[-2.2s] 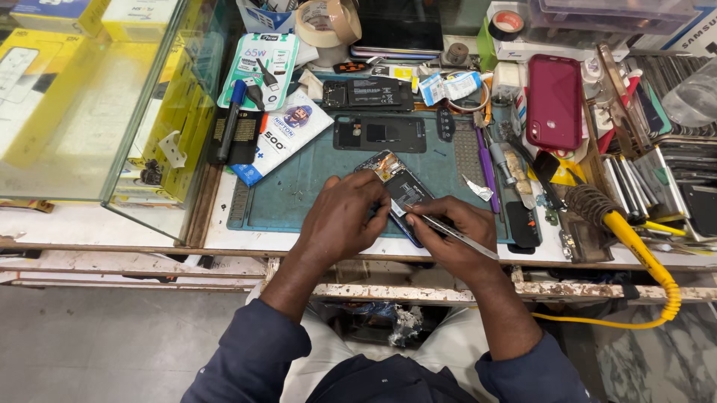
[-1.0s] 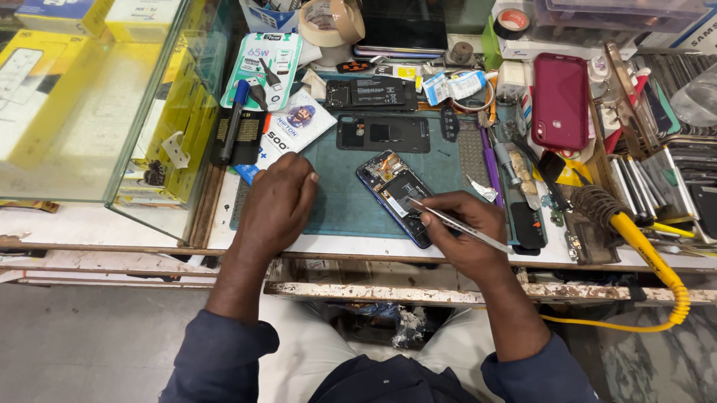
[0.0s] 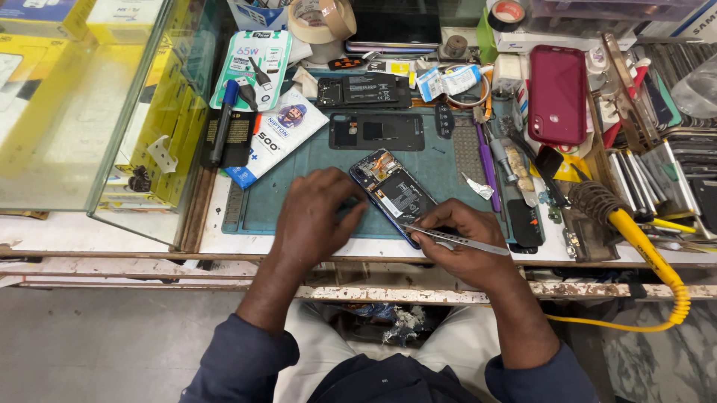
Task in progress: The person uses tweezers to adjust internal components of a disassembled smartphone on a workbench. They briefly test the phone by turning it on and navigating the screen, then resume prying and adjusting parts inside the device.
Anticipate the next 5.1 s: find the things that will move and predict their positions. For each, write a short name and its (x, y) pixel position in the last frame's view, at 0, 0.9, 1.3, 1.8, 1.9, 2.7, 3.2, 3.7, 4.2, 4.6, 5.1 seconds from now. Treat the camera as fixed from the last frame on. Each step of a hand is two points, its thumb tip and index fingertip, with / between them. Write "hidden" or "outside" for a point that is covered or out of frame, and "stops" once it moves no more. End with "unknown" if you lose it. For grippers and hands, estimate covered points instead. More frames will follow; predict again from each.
metal tweezers: (455, 240) (479, 230) (480, 230) (463, 241) (463, 241) (466, 241) (467, 240) (469, 239) (462, 243) (448, 235) (430, 226)
left hand: (361, 209)/(358, 201) (399, 219)/(404, 226) (372, 217)/(381, 216) (346, 204)/(333, 166) (356, 205)/(339, 157) (368, 211)/(350, 165) stops
right hand: (415, 238)/(427, 226) (441, 218)/(456, 206) (441, 220)/(452, 209) (424, 242)/(425, 233) (424, 241)/(426, 234) (421, 240)/(427, 232) (420, 240)/(428, 234) (426, 242)/(429, 235) (419, 242)/(422, 232) (407, 236)/(409, 223) (388, 220)/(396, 212)

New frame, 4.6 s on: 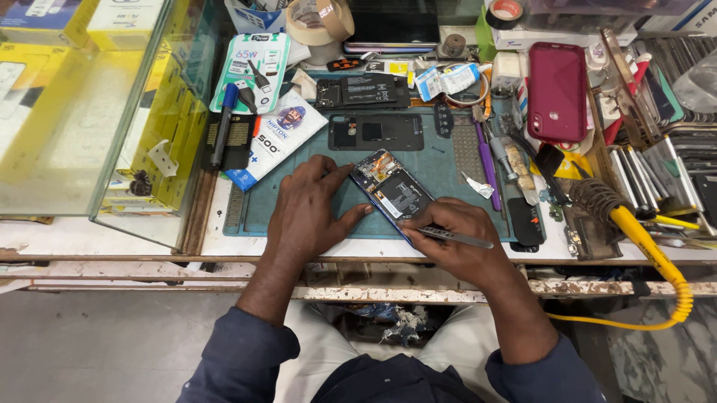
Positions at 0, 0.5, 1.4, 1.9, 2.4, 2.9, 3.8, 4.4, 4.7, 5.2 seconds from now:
metal tweezers: (449, 235) (431, 227) (454, 213) (453, 205) (508, 228) (532, 251) (526, 249) (515, 261) (507, 266) (494, 272)
disassembled blue smartphone: (395, 194) (395, 194) (395, 194) (395, 194) (395, 194) (413, 206) (414, 209) (419, 207) stops
left hand: (368, 210)/(348, 166) (366, 210)/(347, 166) (366, 210)/(344, 166) (363, 213)/(345, 172) (372, 218)/(344, 159) (393, 232)/(433, 173) (413, 242)/(430, 187) (428, 244)/(428, 181) (432, 235)/(430, 179) (435, 231)/(427, 178)
right hand: (408, 237)/(411, 224) (389, 221)/(397, 213) (412, 206)/(418, 194) (418, 200)/(422, 183) (470, 210)/(475, 198) (498, 229)/(503, 217) (492, 233)/(495, 217) (479, 238)/(485, 227) (474, 237)/(481, 228) (469, 238)/(474, 229)

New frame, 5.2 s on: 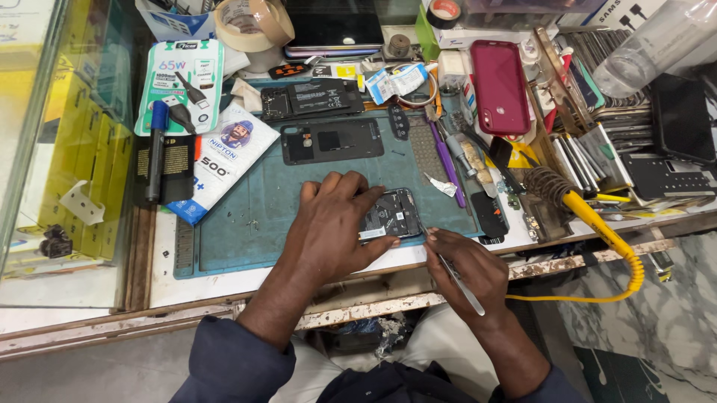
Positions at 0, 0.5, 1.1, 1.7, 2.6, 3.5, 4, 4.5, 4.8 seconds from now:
metal tweezers: (456, 279) (443, 280) (449, 282) (446, 280) (444, 268) (440, 241) (454, 241) (449, 238) (445, 237)
right hand: (428, 247)/(431, 238) (425, 255)/(427, 246) (426, 251)/(431, 242) (426, 248)/(431, 239) (422, 240)/(426, 229) (419, 217)/(422, 209) (425, 218)/(428, 210) (421, 214)/(425, 207) (420, 216)/(423, 205)

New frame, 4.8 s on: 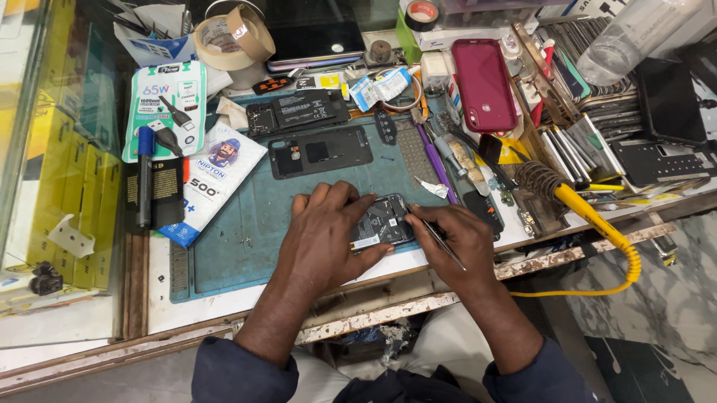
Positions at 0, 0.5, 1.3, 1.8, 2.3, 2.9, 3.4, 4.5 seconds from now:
metal tweezers: (440, 241) (453, 240) (450, 241) (449, 246) (468, 243) (483, 241) (510, 239) (499, 263)
left hand: (387, 253)/(371, 200) (387, 253)/(371, 200) (388, 253)/(370, 201) (386, 256)/(375, 201) (387, 261)/(374, 206) (412, 204)/(412, 198) (406, 195)/(406, 196) (384, 194)/(393, 182)
right hand: (414, 221)/(416, 210) (418, 218)/(422, 214) (413, 219)/(419, 217) (408, 223)/(412, 216) (414, 217)/(416, 209) (422, 216)/(426, 209) (447, 213)/(454, 196) (688, 89)/outside

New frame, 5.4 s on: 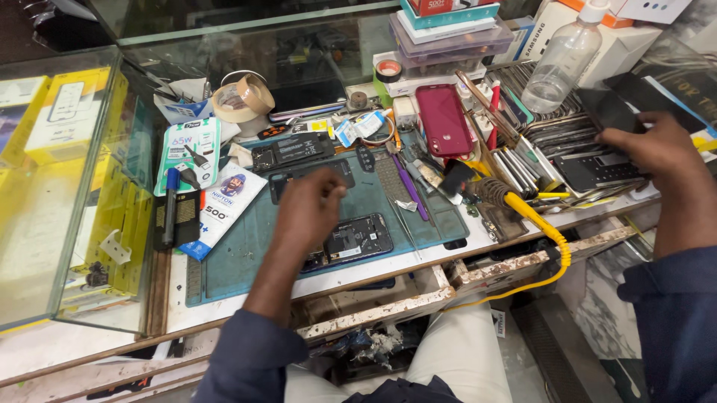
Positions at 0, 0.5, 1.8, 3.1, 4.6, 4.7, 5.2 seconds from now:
black working smartphone: (613, 113) (655, 104) (398, 282) (346, 244) (329, 231) stops
left hand: (343, 190)/(344, 186) (265, 197)/(266, 197) (259, 231)/(257, 227) (312, 249)/(299, 205) (310, 260)/(283, 206) (312, 259)/(287, 207) (306, 249)/(285, 206)
right hand: (603, 139)/(635, 126) (652, 138)/(653, 112) (472, 285)/(380, 260) (354, 273)/(352, 226) (345, 260)/(331, 216) (337, 268)/(331, 217) (334, 270)/(329, 217)

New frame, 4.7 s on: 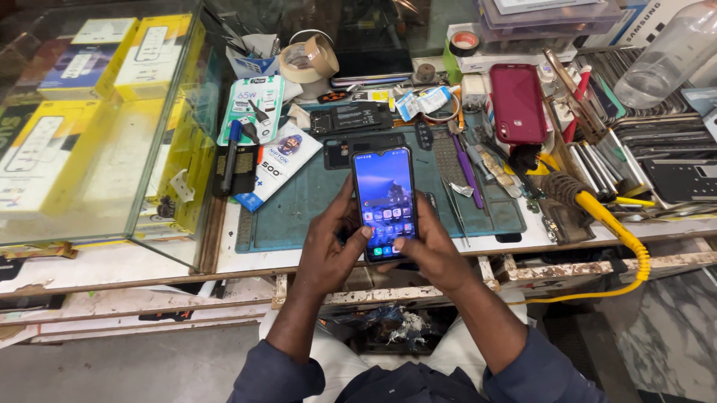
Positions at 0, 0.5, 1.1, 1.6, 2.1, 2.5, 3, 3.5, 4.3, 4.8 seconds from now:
black working smartphone: (387, 205) (383, 205) (379, 208) (373, 211) (375, 212) (384, 204) stops
left hand: (371, 227)/(352, 171) (366, 216)/(349, 171) (350, 180)/(347, 157) (346, 180)/(342, 168) (345, 184)/(343, 163) (363, 209)/(332, 145) (372, 225)/(333, 142) (369, 223)/(337, 140) stops
right hand: (394, 240)/(392, 188) (390, 241)/(390, 188) (399, 213)/(383, 191) (396, 217)/(380, 195) (400, 215)/(380, 197) (414, 206)/(389, 187) (410, 221)/(392, 187) (398, 226)/(393, 186) (396, 234)/(393, 186) (393, 233)/(393, 188)

